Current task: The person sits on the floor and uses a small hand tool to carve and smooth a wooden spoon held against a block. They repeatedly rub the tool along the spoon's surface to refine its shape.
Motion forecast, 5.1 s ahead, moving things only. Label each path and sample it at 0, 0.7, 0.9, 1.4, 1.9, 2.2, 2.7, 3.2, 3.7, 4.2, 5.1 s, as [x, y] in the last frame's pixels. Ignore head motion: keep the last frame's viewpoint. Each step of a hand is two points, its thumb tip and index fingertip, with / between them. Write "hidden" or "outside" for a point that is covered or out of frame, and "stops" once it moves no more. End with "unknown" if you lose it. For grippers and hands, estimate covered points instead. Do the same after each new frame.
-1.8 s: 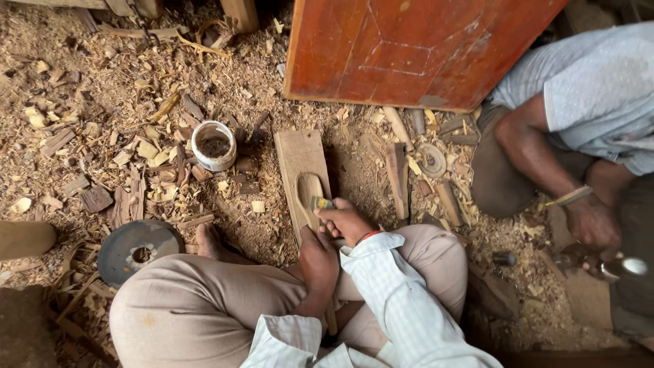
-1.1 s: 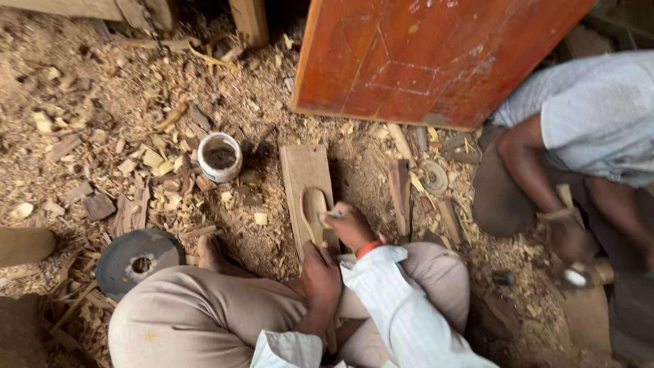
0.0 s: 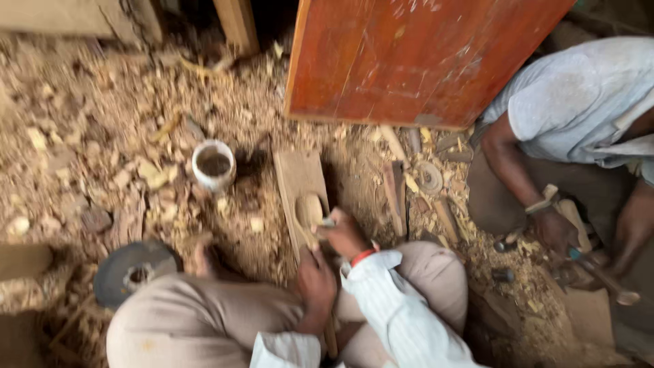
small folded sandpaper pad: [324, 224] [323, 213] [318, 192] [317, 190] [315, 196] [312, 189] [320, 199] [324, 218] [321, 212] [316, 210] [335, 208]
right hand: [306, 215]/[321, 215] [309, 209]/[324, 206] [312, 201]/[329, 198] [311, 193]/[332, 192] [312, 197]/[331, 198] [310, 198]/[327, 195] [316, 205]/[332, 204] [306, 209]/[322, 209] [307, 216]/[324, 211] [310, 214]/[318, 212] [326, 210]/[326, 206]

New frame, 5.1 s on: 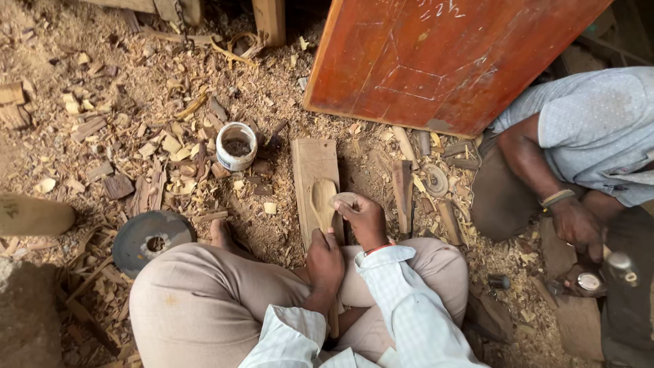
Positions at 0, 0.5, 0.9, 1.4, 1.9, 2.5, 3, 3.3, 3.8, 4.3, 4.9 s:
small folded sandpaper pad: [344, 200] [345, 209] [337, 209] [329, 205] [332, 206] [332, 205] [336, 222] [336, 221] [331, 200] [321, 201] hidden
right hand: [336, 202]/[335, 198] [336, 215]/[338, 210] [340, 211]/[340, 208] [332, 219]/[329, 203] [333, 215]/[330, 206] [338, 221]/[334, 207] [332, 222]/[325, 214] [333, 223]/[328, 211] [336, 219]/[333, 205] [325, 212]/[320, 204] [316, 207]/[309, 197]

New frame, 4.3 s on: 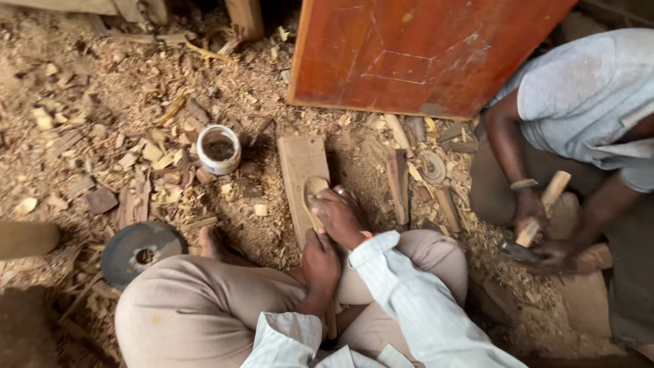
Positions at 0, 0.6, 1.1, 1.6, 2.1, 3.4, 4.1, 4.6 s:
right hand: [319, 209]/[313, 201] [310, 204]/[302, 194] [311, 198]/[304, 189] [311, 207]/[302, 205] [314, 200]/[305, 202] [322, 205]/[316, 208] [318, 210]/[310, 209] [326, 207]/[319, 206]

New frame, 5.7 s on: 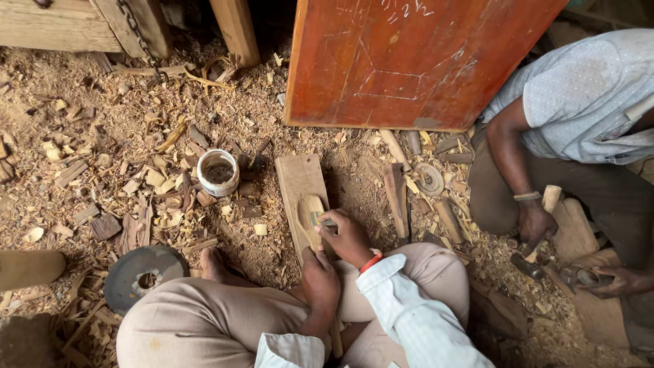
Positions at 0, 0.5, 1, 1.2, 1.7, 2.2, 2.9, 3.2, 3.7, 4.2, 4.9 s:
right hand: [317, 227]/[321, 219] [320, 232]/[321, 217] [321, 234]/[317, 226] [316, 232]/[311, 229] [320, 222]/[315, 213] [333, 228]/[327, 224] [319, 219]/[324, 222] [322, 216]/[331, 219] [313, 222]/[325, 223] [317, 218]/[329, 216] [315, 220]/[328, 217]

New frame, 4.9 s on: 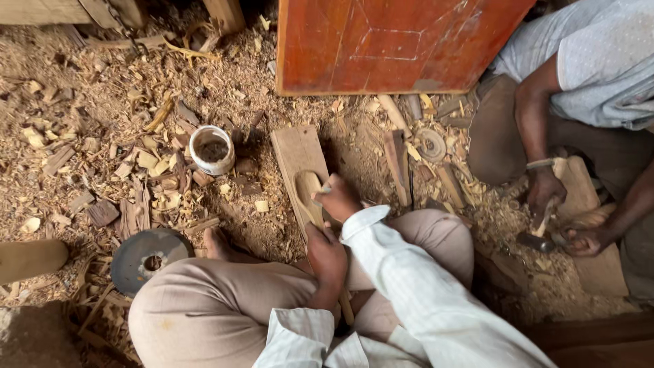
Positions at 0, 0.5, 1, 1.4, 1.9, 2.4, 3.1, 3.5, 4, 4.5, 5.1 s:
wooden spoon: [320, 226] [320, 219] [323, 223] [323, 223] [322, 222] [318, 225] [319, 242] [346, 211] [303, 188] [317, 199] [314, 206]
small folded sandpaper pad: [322, 190] [322, 183] [327, 188] [327, 190] [327, 193] [320, 180] [362, 184] [395, 178] [373, 212] [352, 266] [351, 257]
left hand: [326, 224]/[323, 231] [329, 222]/[323, 228] [330, 221]/[327, 227] [330, 221]/[327, 231] [328, 223]/[325, 232] [328, 221]/[324, 232] [331, 239]/[311, 232] [356, 222]/[339, 201] [259, 242]/[180, 260] [312, 211]/[341, 198] [304, 238]/[333, 225]
right hand: [314, 195]/[328, 190] [315, 194]/[328, 190] [319, 182]/[332, 179] [317, 188]/[329, 185] [309, 197]/[321, 197] [313, 183]/[324, 179] [356, 185]/[355, 184] [398, 178]/[393, 173] [367, 221]/[356, 213] [349, 269]/[338, 267] [350, 265]/[354, 259]

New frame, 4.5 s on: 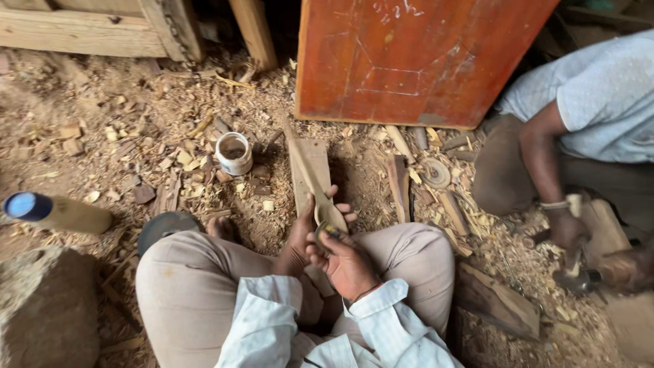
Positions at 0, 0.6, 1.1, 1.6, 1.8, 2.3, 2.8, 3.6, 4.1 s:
wooden spoon: [311, 180] [314, 195] [315, 190] [317, 187] [317, 188] [313, 189] [316, 193] [317, 184] [317, 186]
left hand: [309, 194]/[336, 189] [303, 221]/[329, 214] [312, 218]/[337, 217] [313, 221]/[335, 224] [312, 219]/[333, 221] [310, 218]/[333, 219] [314, 216]/[337, 217] [314, 214]/[340, 216] [300, 209]/[334, 208]
right hand: [327, 236]/[319, 234] [336, 244]/[342, 243] [324, 231]/[326, 228] [329, 229]/[333, 214] [322, 232]/[326, 216] [326, 227]/[329, 225] [322, 235]/[324, 224] [328, 230]/[330, 230] [332, 220]/[337, 220]

